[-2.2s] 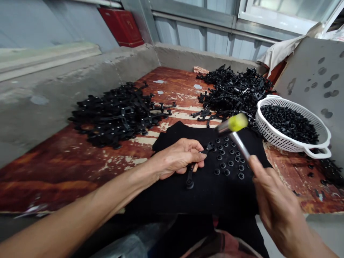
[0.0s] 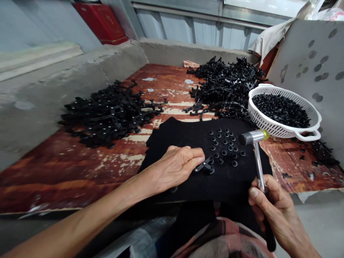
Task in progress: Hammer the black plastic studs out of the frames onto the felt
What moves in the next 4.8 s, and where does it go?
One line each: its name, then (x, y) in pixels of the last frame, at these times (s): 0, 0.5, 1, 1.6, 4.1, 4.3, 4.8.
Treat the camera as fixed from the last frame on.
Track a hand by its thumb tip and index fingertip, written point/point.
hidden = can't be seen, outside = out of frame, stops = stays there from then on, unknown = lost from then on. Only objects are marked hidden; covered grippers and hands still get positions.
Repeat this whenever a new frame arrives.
small mallet with yellow and black tips: (260, 174) (256, 178) (254, 178) (243, 178) (270, 161) (263, 165) (248, 180)
black plastic frame: hidden hidden hidden hidden (202, 122) (230, 172) (229, 185)
left hand: (202, 157)/(193, 171) (202, 157)/(193, 170) (203, 157)/(194, 171) (203, 159)/(193, 171) (201, 134)/(206, 129) (214, 169)/(231, 172) (213, 194)/(228, 176)
right hand: (251, 185)/(253, 191) (250, 187)/(248, 192) (249, 189)/(246, 194) (256, 204)/(248, 173) (265, 170)/(258, 167) (267, 178)/(253, 176) (230, 202)/(233, 200)

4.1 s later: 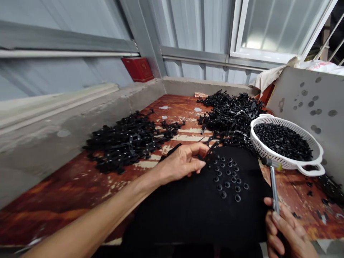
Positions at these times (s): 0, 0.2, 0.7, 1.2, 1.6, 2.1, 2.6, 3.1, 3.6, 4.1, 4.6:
small mallet with yellow and black tips: (275, 198) (268, 203) (252, 222) (239, 234) (271, 230) (274, 230) (273, 228) (272, 228) (271, 227) (264, 223) (243, 205)
black plastic frame: (209, 154) (234, 212) (233, 228) (222, 229) (201, 203) (206, 191) (207, 188) stops
left hand: (206, 166)/(211, 160) (218, 207)/(235, 211) (216, 239)/(232, 218) (228, 228)/(227, 221) (212, 210)/(204, 205) (213, 192)/(207, 188) (211, 186)/(204, 185) (211, 186)/(205, 184) (212, 186)/(206, 184) (210, 186)/(204, 183) (213, 186)/(204, 181)
right hand: (271, 209)/(263, 203) (273, 221)/(258, 215) (235, 251)/(238, 247) outside/(224, 257) (258, 245)/(254, 244) (264, 241)/(260, 236) (262, 239)/(260, 234) (262, 239)/(259, 236) (261, 239)/(259, 236) (266, 245)/(257, 224) (265, 250)/(252, 210)

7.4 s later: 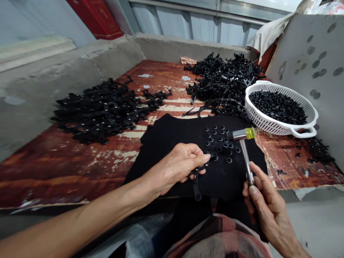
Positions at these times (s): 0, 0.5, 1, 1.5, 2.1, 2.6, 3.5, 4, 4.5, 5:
small mallet with yellow and black tips: (249, 172) (249, 172) (258, 177) (270, 184) (253, 178) (269, 182) (260, 179) (259, 178) (259, 179) (239, 161)
black plastic frame: (200, 169) (200, 170) (200, 170) (200, 171) (201, 171) (191, 165) (193, 149) (196, 147) stops
left hand: (216, 158)/(203, 163) (213, 158)/(202, 164) (213, 160)/(202, 164) (210, 159)/(204, 165) (210, 159)/(204, 165) (201, 153)/(193, 155) (196, 144)/(191, 152) (198, 142)/(191, 152) (198, 143)/(190, 153) (197, 144)/(188, 153)

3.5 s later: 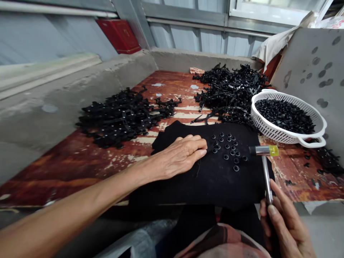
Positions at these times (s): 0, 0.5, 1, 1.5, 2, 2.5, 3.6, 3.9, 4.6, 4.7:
small mallet with yellow and black tips: (268, 188) (267, 188) (267, 188) (247, 170) (236, 153) (266, 166) (266, 170) stops
black plastic frame: (201, 156) (204, 154) (204, 155) (206, 155) (204, 156) (199, 144) (187, 147) (195, 148) stops
left hand: (204, 151)/(199, 159) (206, 149)/(199, 159) (206, 150)/(198, 160) (205, 151)/(196, 159) (205, 152)/(195, 160) (201, 143)/(197, 151) (198, 141)/(197, 143) (205, 141)/(198, 143) (207, 142)/(202, 143) (208, 142)/(202, 143)
right hand: (273, 204)/(270, 183) (272, 203)/(269, 184) (270, 205)/(268, 183) (259, 195)/(251, 166) (255, 187)/(241, 156) (267, 183)/(267, 157) (270, 180)/(269, 162) stops

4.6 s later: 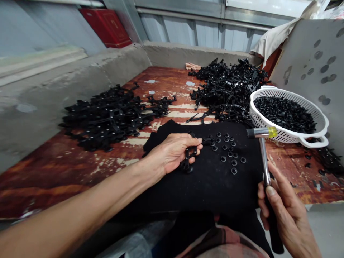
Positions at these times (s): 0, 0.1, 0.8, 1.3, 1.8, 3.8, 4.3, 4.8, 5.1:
small mallet with yellow and black tips: (266, 172) (266, 172) (265, 173) (230, 151) (245, 147) (268, 170) (257, 173) (254, 187) (266, 189)
black plastic frame: hidden hidden hidden hidden hidden (200, 122) (226, 191) (223, 188) (207, 166)
left hand: (203, 143)/(197, 145) (204, 143)/(197, 145) (205, 144)/(195, 145) (203, 142)/(195, 143) (202, 142)/(196, 144) (200, 126)/(197, 126) (223, 192)/(219, 187) (235, 193)/(228, 186) (217, 168)/(204, 162)
right hand: (269, 185)/(269, 163) (269, 184)/(269, 163) (268, 186)/(267, 163) (250, 178)/(232, 153) (255, 177)/(249, 144) (261, 182)/(257, 177) (242, 180)/(246, 182) (242, 183)/(240, 183) (254, 191)/(249, 189)

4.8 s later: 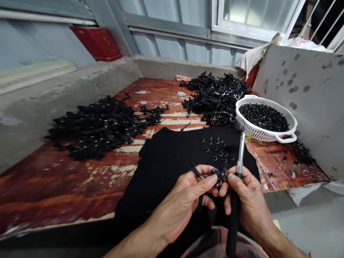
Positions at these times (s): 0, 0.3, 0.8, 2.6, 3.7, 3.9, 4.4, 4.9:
small mallet with yellow and black tips: (239, 174) (248, 176) (258, 180) (251, 180) (231, 166) (243, 165) (246, 166) (236, 166)
black plastic frame: (214, 178) (199, 163) (203, 158) stops
left hand: (223, 177)/(218, 177) (209, 163)/(197, 161) (209, 156)/(199, 158) (208, 155)/(201, 157) stops
right hand: (228, 171)/(228, 174) (239, 178)/(236, 179) (248, 187)/(248, 186) (254, 196)/(252, 175) (252, 196)/(239, 167) (253, 194)/(242, 166) (254, 193)/(246, 164) (254, 195)/(241, 166)

